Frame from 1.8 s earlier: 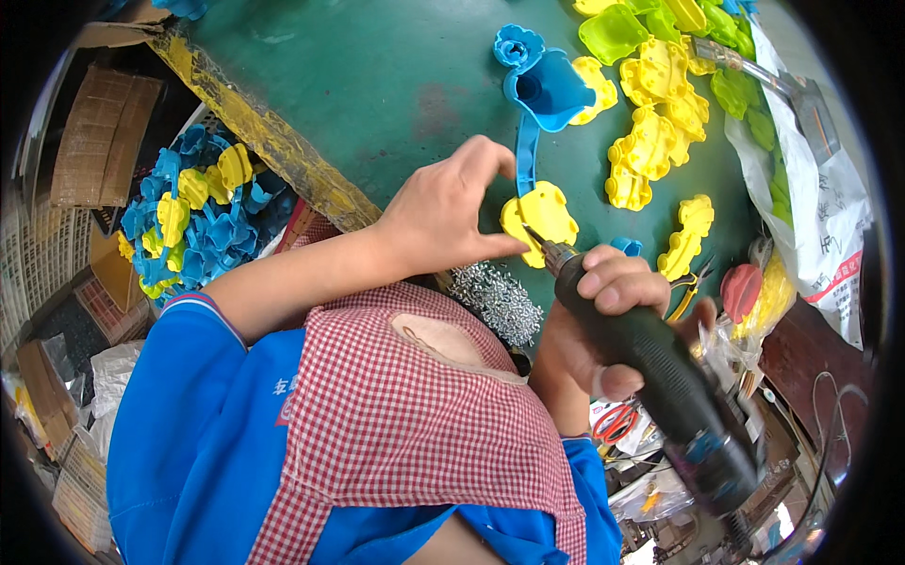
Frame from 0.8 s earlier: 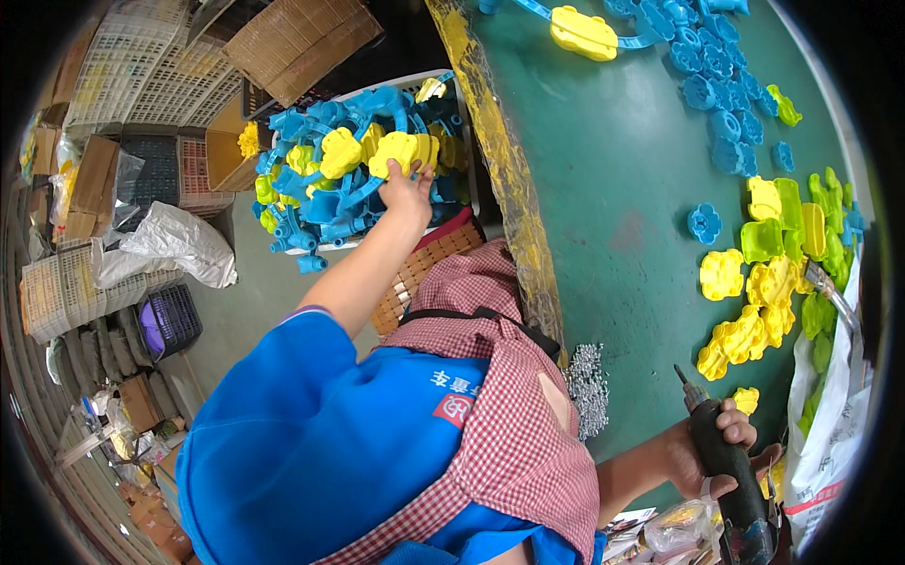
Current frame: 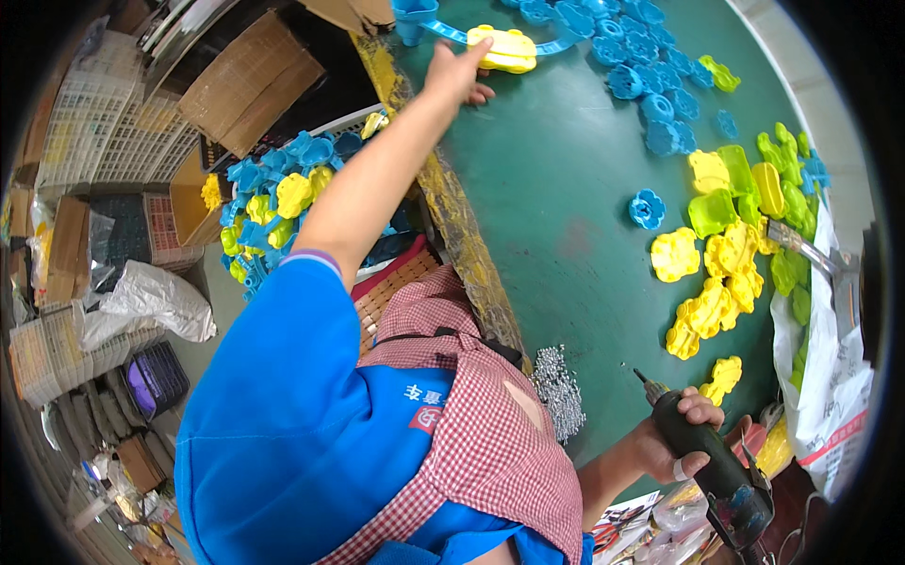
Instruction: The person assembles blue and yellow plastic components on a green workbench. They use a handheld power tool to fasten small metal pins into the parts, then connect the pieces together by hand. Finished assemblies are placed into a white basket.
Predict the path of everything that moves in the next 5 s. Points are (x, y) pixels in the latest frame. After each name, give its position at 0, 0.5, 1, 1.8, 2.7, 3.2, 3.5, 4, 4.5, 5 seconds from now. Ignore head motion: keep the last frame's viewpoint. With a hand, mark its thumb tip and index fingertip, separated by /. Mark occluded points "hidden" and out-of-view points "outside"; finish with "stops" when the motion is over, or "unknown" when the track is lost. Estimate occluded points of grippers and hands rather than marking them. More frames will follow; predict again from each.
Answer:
black electric screwdriver: (707, 459) (652, 461) (664, 464) (675, 472) (696, 451) (690, 475) (672, 465) (677, 466) (690, 471) (703, 442)
blue arch assembly with yellow car: (502, 49) (620, 337) (624, 342) (624, 342) (624, 342) (624, 342) (624, 347) (624, 336) stops
left hand: (479, 46)/(476, 58) (612, 328)/(619, 301) (571, 387)/(580, 377) (574, 381)/(585, 370) (620, 352)/(628, 342) (602, 374)/(616, 364) (595, 357)/(629, 346) (584, 366)/(595, 360) (592, 381)/(594, 367) (606, 341)/(597, 300)
right hand: (698, 466)/(697, 414) (629, 450)/(672, 396) (647, 490)/(700, 418) (651, 489)/(712, 416) (683, 434)/(713, 393) (668, 509)/(732, 439) (645, 470)/(697, 415) (647, 481)/(701, 407) (665, 511)/(735, 428) (683, 455)/(740, 382)

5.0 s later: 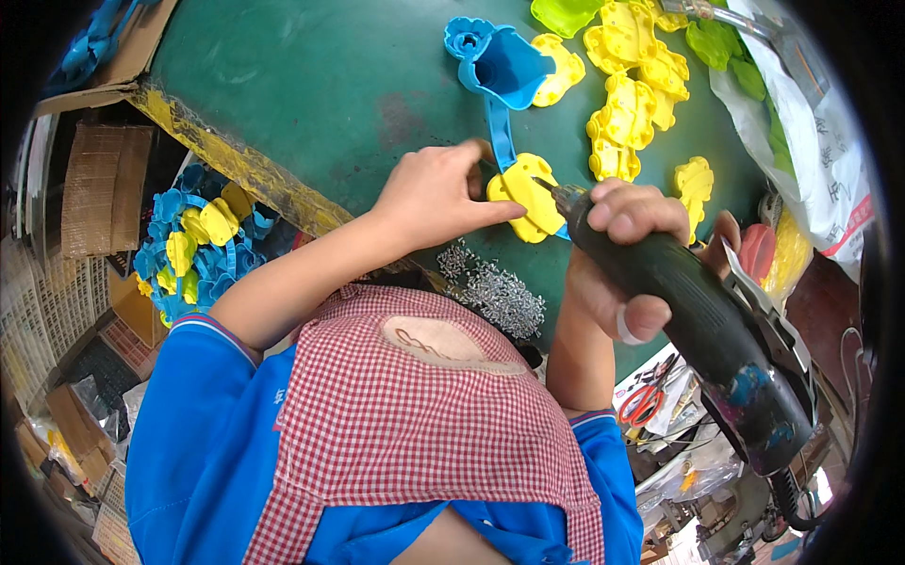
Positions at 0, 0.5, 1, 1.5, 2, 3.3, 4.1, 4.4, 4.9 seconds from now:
black electric screwdriver: (686, 318) (691, 307) (655, 367) (664, 367) (631, 327) (734, 330) hidden hidden (739, 354)
left hand: (513, 212)/(480, 170) (513, 206)/(497, 178) (493, 282)/(501, 266) (498, 273)/(499, 259) (538, 212)/(509, 196) (245, 47)/(241, 32) unknown
right hand: (656, 352)/(713, 203) (678, 359)/(692, 207) (637, 425)/(697, 276) (643, 428)/(716, 272) (591, 369)/(662, 226) (735, 311)/(737, 277) (708, 298)/(716, 309) (708, 290)/(719, 305) (727, 319)/(739, 350)

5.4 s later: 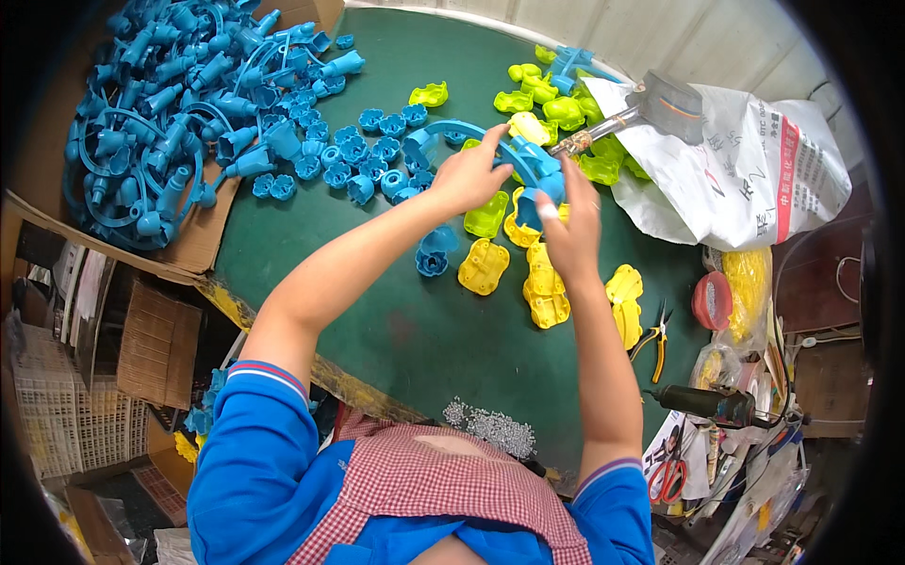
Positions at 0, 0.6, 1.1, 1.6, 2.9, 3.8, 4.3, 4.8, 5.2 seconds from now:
blue plastic arch with cup ends: (495, 145) (571, 157) (564, 250) (532, 260) (364, 316) (387, 331) (405, 333) (389, 317) (386, 309)
blue plastic arch with cup ends: (464, 130) (450, 160) stops
yellow toy car base: (484, 266) (484, 265) (485, 265) (483, 302) (362, 317) (395, 338) (415, 341) (430, 309) (419, 305)
lime green toy car shell: (486, 213) (486, 213) (486, 213) (486, 213) (486, 213) (470, 229) (467, 299) (429, 332) (425, 321)
left hand: (506, 170)/(499, 122) (519, 300)/(540, 235) (474, 267)/(477, 263) (481, 303)/(476, 277) (340, 305)/(347, 288) (362, 322)/(379, 312) (385, 328)/(401, 321) (390, 314)/(409, 303) (407, 318)/(411, 296)
right hand: (542, 203)/(559, 169) (578, 233)/(571, 209) (568, 320)/(562, 318) (504, 326)/(517, 333) (497, 314)/(501, 308) (483, 264)/(469, 245) (476, 299)/(490, 265) (449, 356)/(461, 308) (440, 349)/(450, 297)

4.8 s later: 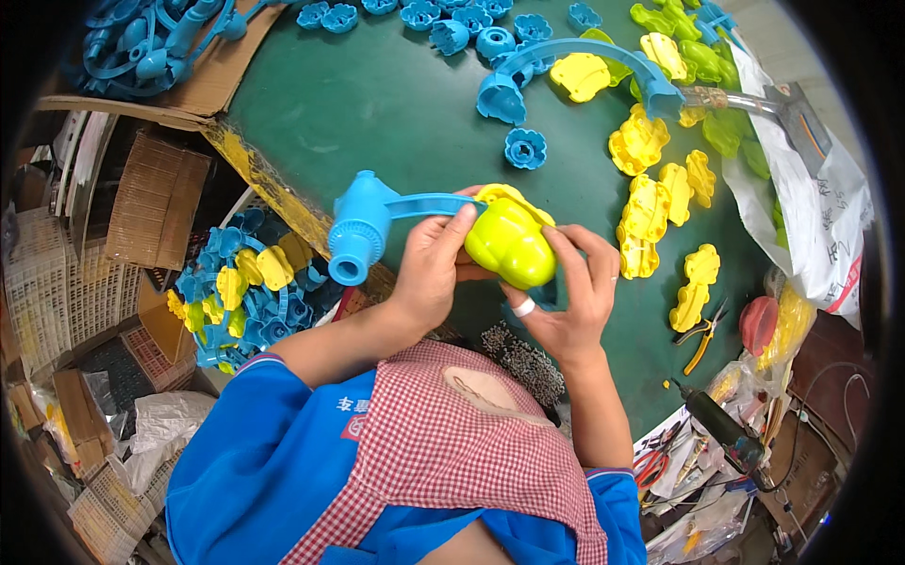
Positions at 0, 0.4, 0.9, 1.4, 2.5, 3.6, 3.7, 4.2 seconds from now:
blue plastic arch with cup ends: (460, 206) (465, 197) (462, 189) (354, 153) (342, 110) stops
blue plastic arch with cup ends: (577, 45) (577, 45) (577, 45) (577, 45) (702, 257) (521, 180) (489, 180) (489, 188)
yellow toy car base: (515, 212) (511, 205) (501, 201) (350, 154) (342, 109) stops
yellow toy car base: (646, 206) (646, 206) (646, 206) (646, 206) (645, 209) (561, 202) (520, 188) (515, 194)
lime green toy car shell: (511, 243) (514, 230) (506, 225) hidden hidden hidden hidden hidden
left hand: (464, 203)/(486, 193) (495, 220)/(497, 187) (477, 203)/(487, 180) (318, 147)/(331, 124) (632, 207)/(631, 199) (556, 213)/(551, 171) (526, 205)/(498, 147) (497, 180)/(491, 155)
right hand: (519, 278)/(561, 227) (515, 268)/(553, 209) (501, 262)/(548, 206) (524, 185)/(513, 148) (658, 318)/(661, 307) (573, 261)/(548, 286) (551, 238)/(538, 272) (639, 103)/(637, 98)

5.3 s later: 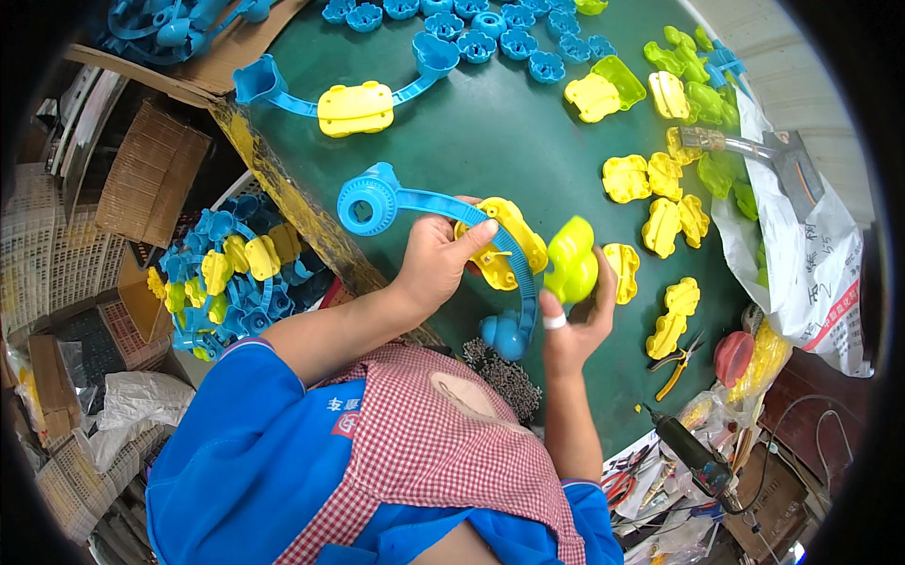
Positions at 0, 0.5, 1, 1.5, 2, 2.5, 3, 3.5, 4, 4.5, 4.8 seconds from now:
blue plastic arch with cup ends: (488, 226) (494, 219) (505, 209) (512, 211) (507, 206) (498, 203) (387, 194) (368, 160) stops
blue plastic arch with cup ends: hidden hidden hidden hidden hidden hidden outside outside outside (725, 131) (722, 267)
yellow toy car base: (502, 243) (501, 237) (533, 226) (532, 229) (531, 233) (519, 230) (383, 192) (363, 161) stops
lime green toy car shell: (571, 260) (557, 291) (534, 255) (545, 258) (543, 246) (527, 239) hidden hidden hidden hidden hidden
left hand: (491, 222)/(496, 210) (497, 210)/(501, 210) (489, 190)/(523, 203) (495, 191)/(528, 204) (503, 200)/(528, 208) (511, 216)/(518, 222) (372, 196)/(355, 166) outside outside outside/(646, 35) (626, 149)/(631, 144)
right hand: (541, 289)/(596, 250) (522, 308)/(586, 291) (516, 281)/(565, 242) (525, 280)/(577, 244) (527, 271)/(571, 233) (528, 274)/(566, 224) (472, 272)/(475, 243) (522, 243)/(523, 229) (521, 240)/(521, 232) (646, 274)/(674, 241) (654, 307)/(646, 297)

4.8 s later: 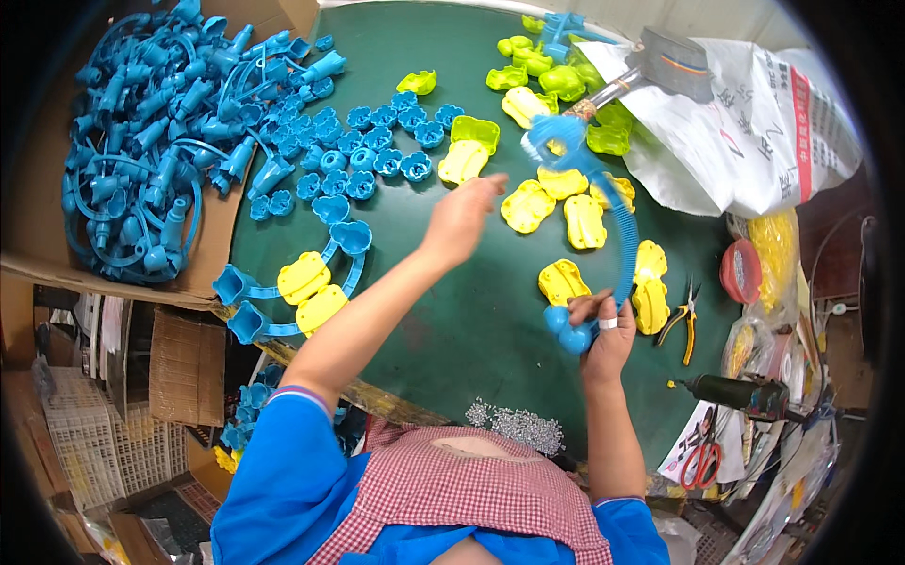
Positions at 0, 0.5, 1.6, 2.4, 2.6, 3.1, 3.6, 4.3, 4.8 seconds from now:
blue plastic arch with cup ends: (624, 219) (599, 223) (468, 277) (410, 316) (426, 314) (403, 300) (401, 296) (330, 319) (330, 319)
yellow toy car base: (527, 206) (486, 250) (478, 296) (415, 318) (431, 317) (438, 293) (432, 299) (329, 317) (329, 317)
lime green toy car shell: (475, 134) (475, 134) (475, 134) (500, 140) (479, 243) (433, 321) (434, 308) hidden hidden
left hand: (487, 194)/(499, 181) (478, 263)/(488, 255) (469, 294)/(448, 254) (385, 307)/(402, 293) (397, 302)/(413, 297) (392, 298)/(418, 284) (417, 323)/(419, 294) (283, 308)/(293, 311) (227, 134)/(211, 154)
right hand: (598, 295)/(587, 293) (577, 291)/(577, 295) (487, 339)/(497, 339) (506, 157)/(505, 131) (495, 232)/(493, 211) (467, 338)/(462, 287) (450, 347)/(458, 281) (465, 313)/(453, 299) (469, 307)/(459, 298)

